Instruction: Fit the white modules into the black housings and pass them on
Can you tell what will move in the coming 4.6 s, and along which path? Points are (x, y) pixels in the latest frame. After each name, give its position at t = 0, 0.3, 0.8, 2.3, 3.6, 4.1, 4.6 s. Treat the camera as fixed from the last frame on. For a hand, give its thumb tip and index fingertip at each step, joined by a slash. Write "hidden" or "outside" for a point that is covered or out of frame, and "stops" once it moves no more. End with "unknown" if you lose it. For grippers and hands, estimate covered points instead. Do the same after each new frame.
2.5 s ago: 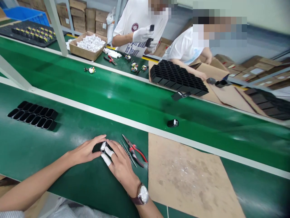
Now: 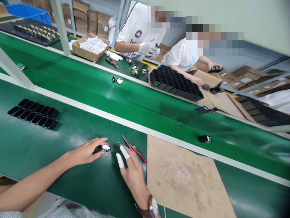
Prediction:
metal tweezers: (121, 145) (123, 147) (121, 152) (116, 153) (113, 152) (115, 155) (114, 161)
left hand: (102, 152)/(108, 139) (102, 153)/(108, 139) (104, 160)/(109, 147) (103, 158)/(112, 147) (102, 156)/(109, 148) (103, 157)/(112, 144) (105, 162)/(111, 145)
right hand: (120, 156)/(121, 145) (127, 164)/(123, 153) (129, 164)/(122, 156) (122, 160)/(116, 159) (119, 156)/(114, 159) (126, 164)/(118, 163) (123, 171)/(115, 167)

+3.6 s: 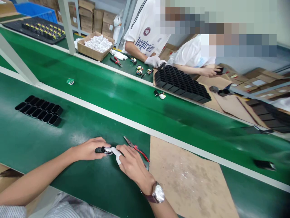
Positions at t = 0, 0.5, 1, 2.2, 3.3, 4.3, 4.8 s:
black plastic housing: (101, 150) (102, 151) (106, 155) (104, 154) (106, 151) (108, 149) (120, 158)
white circuit module: (108, 150) (108, 150) (111, 156) (109, 155) (112, 150) (115, 151) (126, 158)
metal tweezers: (116, 151) (117, 153) (117, 160) (116, 159) (122, 156) stops
left hand: (105, 154)/(112, 147) (105, 155)/(115, 142) (108, 160)/(114, 144) (107, 160)/(114, 144) (104, 151)/(111, 147) (104, 150)/(107, 141) (106, 152)/(111, 147)
right hand: (122, 155)/(117, 158) (129, 163)/(121, 161) (125, 170)/(118, 165) (126, 169)/(116, 162) (130, 164)/(123, 155) (112, 155)/(109, 143) (125, 162)/(121, 152)

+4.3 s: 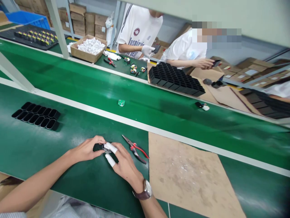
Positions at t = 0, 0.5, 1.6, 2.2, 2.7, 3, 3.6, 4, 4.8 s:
black plastic housing: (101, 147) (108, 151) (107, 104) (116, 100) (180, 122) stops
white circuit module: (107, 148) (112, 150) (109, 102) (116, 98) (185, 120) stops
metal tweezers: (120, 155) (119, 156) (124, 153) (124, 152) (131, 153) stops
white circuit module: (121, 103) (121, 103) (121, 103) (121, 103) (121, 103) (186, 116) (180, 121) (148, 143) (112, 148)
left hand: (102, 150)/(105, 141) (104, 152)/(109, 147) (101, 103)/(97, 96) (109, 101)/(102, 96) (109, 153)/(108, 155) (120, 176)/(133, 175) (127, 175)/(137, 164) (130, 175)/(135, 163) (49, 131)/(48, 125)
right hand: (110, 154)/(107, 143) (124, 160)/(120, 151) (132, 167)/(124, 158) (130, 165)/(123, 155) (161, 126)/(161, 118) (160, 112)/(164, 109) (160, 113)/(163, 110) (137, 137)/(135, 130) (117, 150)/(112, 139)

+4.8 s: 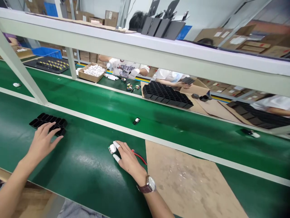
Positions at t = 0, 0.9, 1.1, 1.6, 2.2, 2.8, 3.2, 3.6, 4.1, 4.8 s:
white circuit module: (112, 148) (114, 148) (114, 148) (112, 149) (110, 152) (110, 154) (110, 153) (110, 154) (112, 148) (110, 150)
black plastic housing: (59, 131) (97, 140) (103, 141) (102, 139) (102, 141) (102, 141) (102, 141) (101, 141) (101, 143) (103, 150)
left hand: (62, 135)/(61, 130) (97, 142)/(97, 143) (103, 144)/(102, 146) (106, 152)/(108, 143) (108, 155)/(107, 151) (108, 155)/(107, 151) (106, 157)/(109, 146) (103, 148)/(104, 130) (103, 148)/(103, 130) (107, 156)/(109, 145)
right hand: (117, 154)/(112, 144) (131, 158)/(128, 152) (130, 156)/(127, 150) (114, 155)/(112, 145) (113, 156)/(112, 144) (110, 162)/(109, 151) (115, 158)/(116, 144) (114, 159)/(113, 147) (117, 154)/(117, 143) (115, 158)/(114, 145)

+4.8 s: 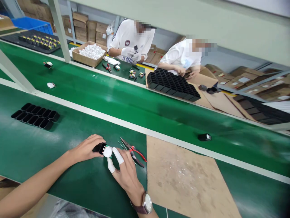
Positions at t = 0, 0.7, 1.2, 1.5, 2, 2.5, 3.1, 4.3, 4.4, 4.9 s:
metal tweezers: (127, 152) (127, 152) (127, 152) (127, 152) (127, 152) (127, 152) (127, 152) (121, 148) (119, 149) (114, 155)
white circuit module: (107, 151) (106, 151) (105, 149) (102, 147) (103, 150) stops
black plastic housing: (99, 148) (100, 150) (99, 150) (98, 149) (97, 150) (98, 149) (105, 152) (100, 151) stops
white circuit module: (51, 85) (51, 85) (51, 85) (51, 85) (51, 85) (51, 85) (90, 97) (92, 125) stops
left hand: (103, 155)/(106, 143) (104, 156)/(107, 143) (104, 156)/(109, 146) (104, 154)/(108, 145) (103, 154)/(106, 150) (104, 155)/(106, 150) (92, 100)/(89, 91) (103, 156)/(109, 144) stops
right hand: (113, 159)/(113, 147) (110, 157)/(108, 142) (109, 158)/(107, 156) (104, 155)/(102, 150) (107, 156)/(101, 149) (108, 156)/(105, 144) (109, 158)/(109, 145) (123, 161)/(122, 148) (122, 160)/(120, 148) (120, 161)/(114, 158)

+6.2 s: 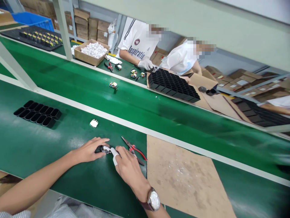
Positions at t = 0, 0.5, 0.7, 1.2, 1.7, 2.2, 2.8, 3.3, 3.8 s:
metal tweezers: (113, 151) (116, 152) (116, 153) (116, 153) (116, 153) (116, 152) (115, 152) (114, 155) (120, 151)
left hand: (104, 153)/(111, 140) (105, 159)/(113, 142) (106, 160)/(112, 142) (107, 160)/(111, 144) (108, 160)/(111, 144) (108, 161)/(111, 144) (108, 161)/(111, 144) (106, 160)/(112, 146) (107, 158)/(112, 153)
right hand: (121, 156)/(117, 161) (127, 163)/(121, 161) (125, 161)/(121, 165) (125, 159)/(121, 163) (124, 159)/(120, 162) (123, 159)/(120, 162) (124, 161)/(119, 164) (123, 163)/(118, 167) (129, 158)/(123, 155)

